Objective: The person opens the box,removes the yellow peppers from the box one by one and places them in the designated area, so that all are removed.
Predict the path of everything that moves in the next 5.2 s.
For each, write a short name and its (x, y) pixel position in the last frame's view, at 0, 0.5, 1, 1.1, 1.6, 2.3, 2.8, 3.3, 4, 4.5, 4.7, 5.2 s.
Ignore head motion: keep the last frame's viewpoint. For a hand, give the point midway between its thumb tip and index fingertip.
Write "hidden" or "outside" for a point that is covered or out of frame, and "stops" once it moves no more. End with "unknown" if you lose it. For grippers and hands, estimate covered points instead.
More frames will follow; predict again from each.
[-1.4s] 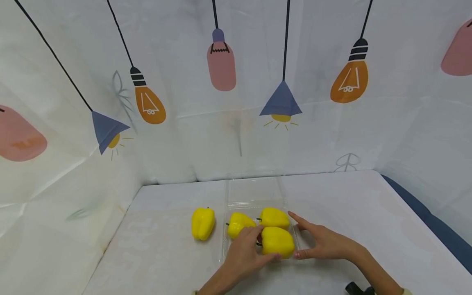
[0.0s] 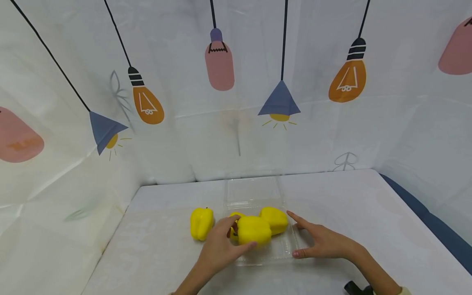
yellow bell pepper: (254, 231) (243, 226) (230, 223) (227, 223) (212, 220) (196, 218) (186, 219) (177, 218) (170, 221) (172, 223) stops
left hand: (249, 234) (239, 229) (225, 226) (222, 226) (207, 224) (190, 222) (179, 222) (170, 223) (163, 224) (165, 225) stops

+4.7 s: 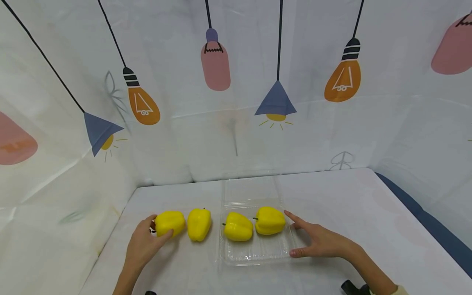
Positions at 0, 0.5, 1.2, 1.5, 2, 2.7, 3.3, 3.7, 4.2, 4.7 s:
left hand: (163, 227) (164, 229) (163, 229) (161, 224) (167, 222) (171, 222) (171, 221) (170, 221) (174, 222) (184, 223)

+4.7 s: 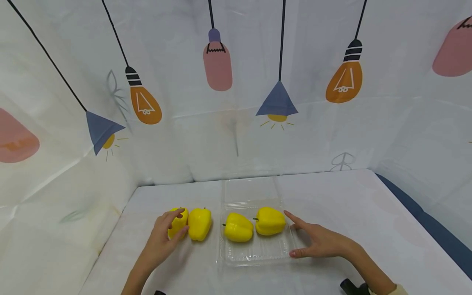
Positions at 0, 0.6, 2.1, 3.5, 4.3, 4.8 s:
left hand: (185, 222) (199, 222) (227, 226) (235, 230) stops

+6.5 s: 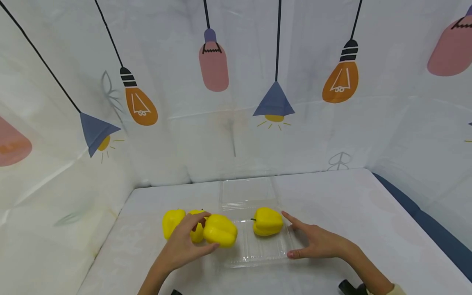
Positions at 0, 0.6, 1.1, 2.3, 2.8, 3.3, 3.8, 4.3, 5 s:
yellow bell pepper: (220, 231) (208, 235) (202, 244) (192, 262) (193, 266) (191, 267) (193, 264) stops
left hand: (214, 234) (201, 237) (193, 246) (185, 261) (187, 264) (185, 260) (187, 258) (188, 255) (205, 238)

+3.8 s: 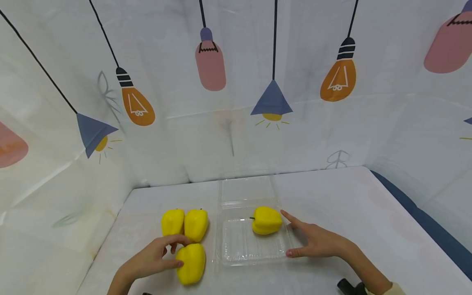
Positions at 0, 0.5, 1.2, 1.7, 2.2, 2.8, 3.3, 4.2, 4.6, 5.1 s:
left hand: (185, 258) (187, 254) (203, 238) (220, 228) (232, 226) (244, 223) (252, 223) (262, 221) stops

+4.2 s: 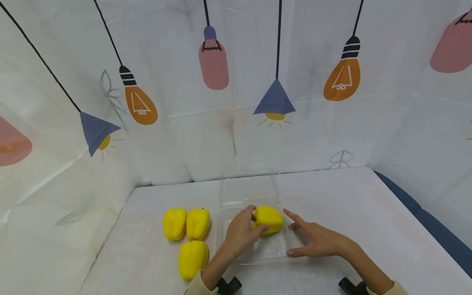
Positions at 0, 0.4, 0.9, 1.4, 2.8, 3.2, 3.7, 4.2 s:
yellow bell pepper: (268, 220) (268, 220) (268, 220) (268, 220) (257, 227) (248, 227) (235, 229) (224, 232)
left hand: (264, 221) (265, 221) (266, 221) (267, 222) (255, 229) (245, 229) (232, 231) (221, 234)

